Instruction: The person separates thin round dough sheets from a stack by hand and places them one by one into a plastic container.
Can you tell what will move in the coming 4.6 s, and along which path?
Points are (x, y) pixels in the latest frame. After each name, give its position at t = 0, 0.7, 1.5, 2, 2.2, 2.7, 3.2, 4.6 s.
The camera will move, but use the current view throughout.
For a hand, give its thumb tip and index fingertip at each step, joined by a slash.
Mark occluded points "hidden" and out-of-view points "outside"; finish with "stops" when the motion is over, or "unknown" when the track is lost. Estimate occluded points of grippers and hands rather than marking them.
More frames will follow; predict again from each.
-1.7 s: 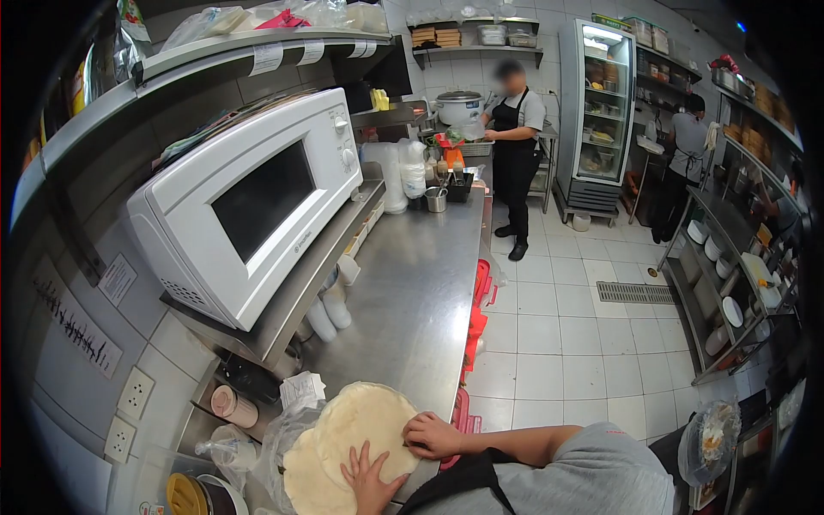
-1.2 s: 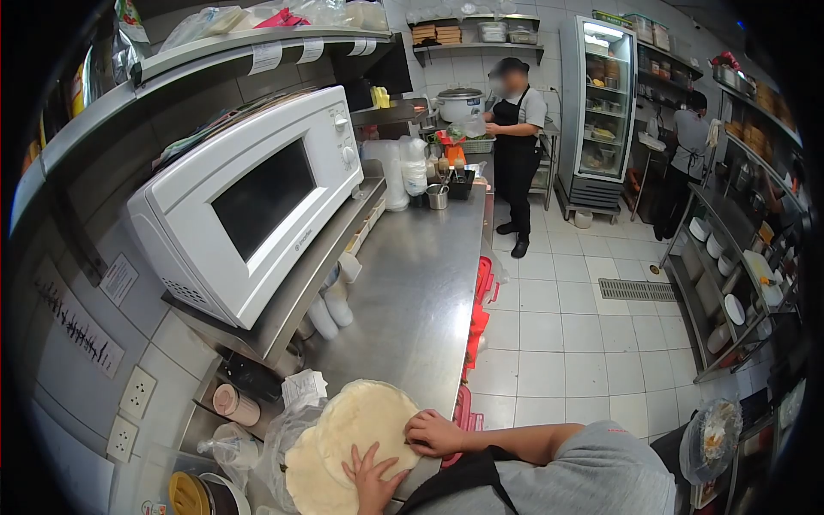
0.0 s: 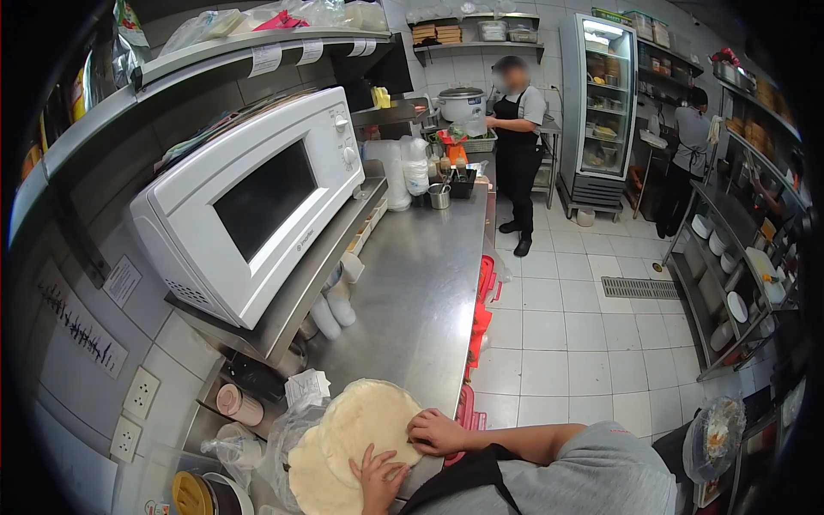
stack of round dough sheets: (371, 430) (371, 430) (374, 431) (373, 431) (373, 430) (373, 432) (377, 451) (369, 450)
left hand: (409, 471)/(406, 468) (405, 465)/(403, 466) (402, 458)/(392, 438) (421, 469)/(414, 460) (417, 468)/(414, 463) (341, 441)/(342, 439) (352, 454)/(344, 445) (400, 444)/(401, 447)

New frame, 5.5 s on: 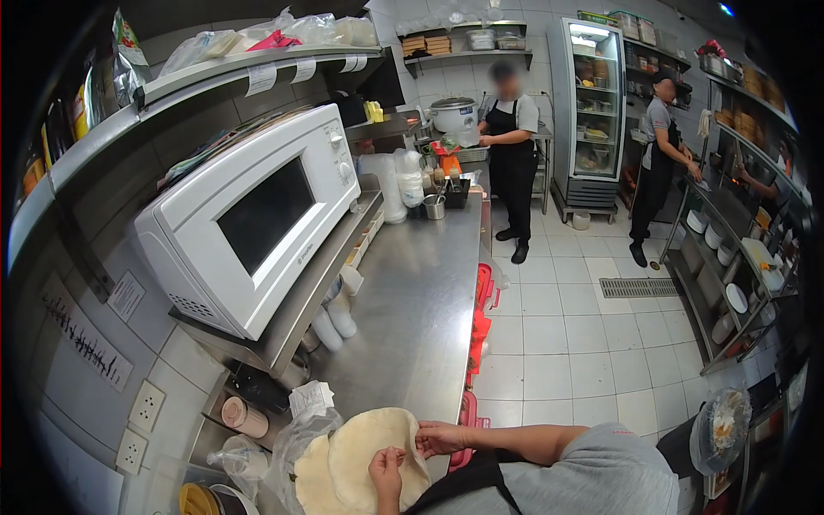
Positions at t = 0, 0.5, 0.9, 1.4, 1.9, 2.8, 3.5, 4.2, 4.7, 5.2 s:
stack of round dough sheets: (373, 456) (380, 460) (380, 461) (378, 461) (376, 461) (384, 450) (386, 447) (395, 446) stops
left hand: (389, 448)/(400, 454) (351, 447)/(336, 437) (360, 463)/(330, 450) (331, 462)/(330, 459) (322, 482)/(333, 479) (349, 478)/(338, 467) (369, 481)/(368, 481) (393, 487)/(390, 489) (405, 492)/(401, 490) (366, 475)/(360, 467)
right hand: (415, 434)/(413, 435) (414, 433)/(412, 435) (415, 434)/(412, 434) (415, 434)/(409, 433) (415, 437)/(413, 433) (354, 481)/(354, 472) (362, 476)/(370, 471) (368, 460)/(378, 466) (369, 460)/(377, 462) (380, 467)/(382, 474)

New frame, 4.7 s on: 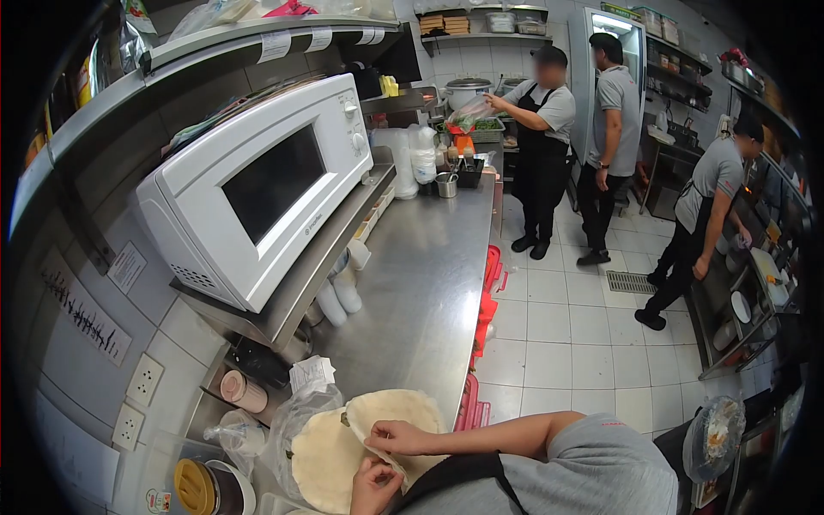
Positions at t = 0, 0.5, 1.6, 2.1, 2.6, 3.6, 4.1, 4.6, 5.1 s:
stack of round dough sheets: (397, 427) (393, 432) (336, 436) (347, 443) (345, 444) (360, 445) (345, 446) stops
small green leaf strip: (345, 418) (345, 418) (345, 418) (385, 436) (386, 436) (306, 408) stops
left hand: (403, 475)/(399, 473) (365, 456)/(359, 447) (364, 456)/(366, 443) (390, 450)/(384, 439) (403, 445)/(390, 430) (327, 425)/(309, 418) (377, 419)/(374, 419) (372, 424)/(376, 424) (371, 428)/(374, 427)
right hand: (369, 441)/(376, 443) (380, 448)/(380, 455) (378, 416)/(370, 429) (401, 419)/(397, 417) (398, 438)/(390, 419) (397, 415)/(393, 413) (380, 418)/(381, 416) stops

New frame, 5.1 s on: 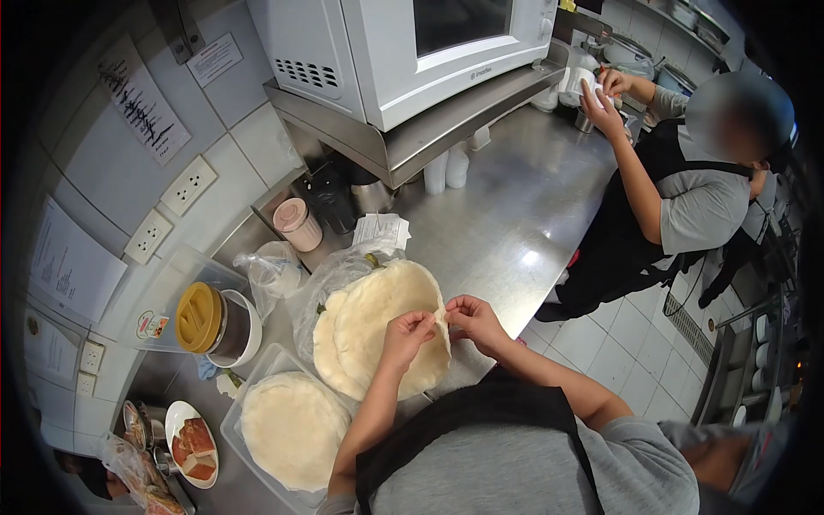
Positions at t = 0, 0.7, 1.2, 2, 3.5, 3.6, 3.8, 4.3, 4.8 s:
stack of round dough sheets: (391, 327) (391, 327) (389, 328) (390, 332) (406, 303) (406, 303) (402, 304) (408, 302) (402, 304)
thin round dough sheet: hidden hidden (436, 315) (428, 307) (426, 322) (424, 321) (420, 308) (405, 303) (369, 313)
left hand: (431, 317)/(434, 317) (437, 316)/(435, 322) (427, 315)/(427, 328) (424, 302)/(420, 317) (414, 310)/(405, 318) (408, 310)/(400, 319) (415, 301)/(407, 305) (394, 286)/(387, 290) (324, 299)/(324, 301)
right hand: (445, 314)/(446, 309) (448, 315)/(448, 308) (450, 313)/(449, 304) (440, 315)/(437, 303) (451, 329)/(449, 313) (451, 329)/(450, 312) (449, 307)/(456, 281) (452, 304)/(444, 286) (450, 309)/(442, 288)

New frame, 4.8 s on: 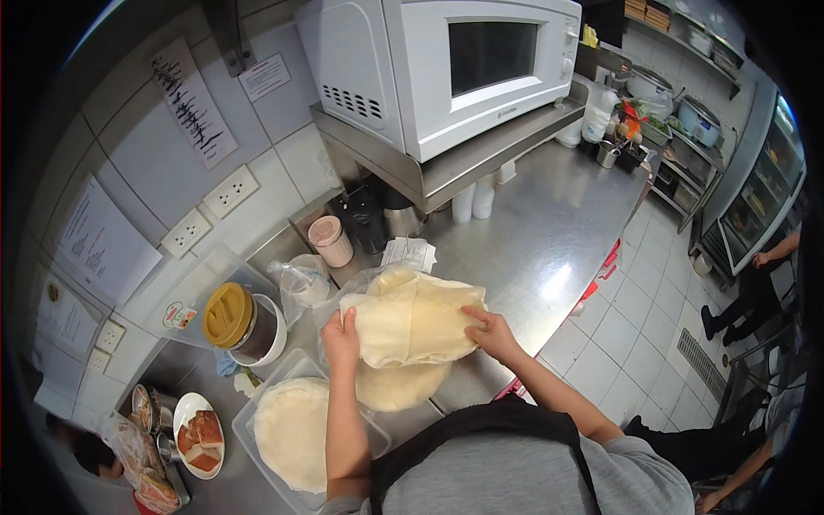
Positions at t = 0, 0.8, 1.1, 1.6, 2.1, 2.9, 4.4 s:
stack of round dough sheets: (425, 319) (423, 330) stops
thin round dough sheet: (393, 327) (387, 335) (378, 349) (358, 347) (327, 330) (414, 346) (434, 346)
left hand: (352, 310)/(352, 313) (361, 316)/(353, 319) (335, 342)/(335, 349) (308, 338)/(307, 341) (274, 318)/(272, 317) (392, 326)/(390, 311) (430, 332)/(435, 337)
right hand: (468, 330)/(463, 310) (434, 347)/(433, 315) (433, 347)/(433, 315) unknown

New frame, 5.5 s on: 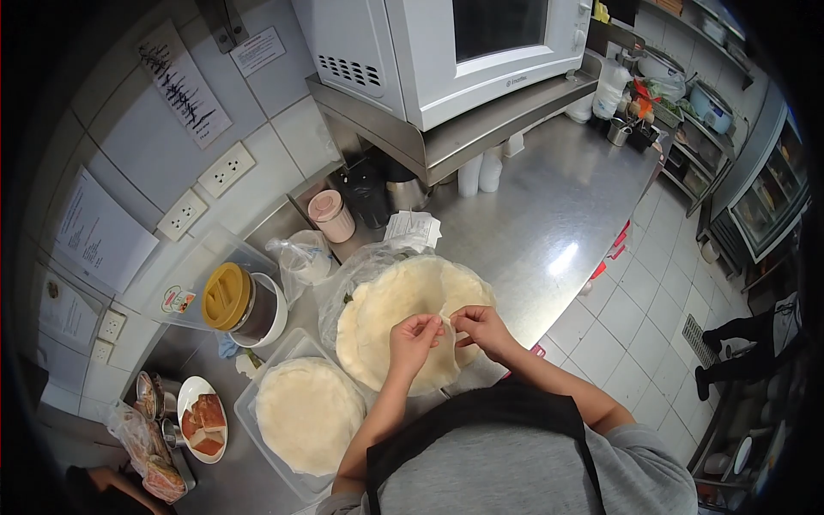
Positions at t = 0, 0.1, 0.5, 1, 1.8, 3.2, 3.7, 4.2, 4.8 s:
thin round dough sheet: (438, 332) (438, 332) (436, 334) (436, 333) (434, 334) (441, 345) (428, 333) (424, 339) (422, 315)
left hand: (437, 318)/(439, 320) (436, 319)/(439, 320) (440, 323)/(442, 323) (442, 319)/(441, 335) (417, 323)/(417, 338) (440, 314)/(439, 315) (397, 320)/(398, 323) (421, 299)/(422, 302) (379, 304)/(382, 318)
right hand: (452, 321)/(448, 324) (453, 320)/(450, 324) (453, 317)/(452, 322) (450, 315)/(453, 318) (464, 312)/(456, 310) (444, 320)/(447, 315) (465, 304)/(474, 313) (442, 323)/(434, 313) (472, 303)/(450, 292)

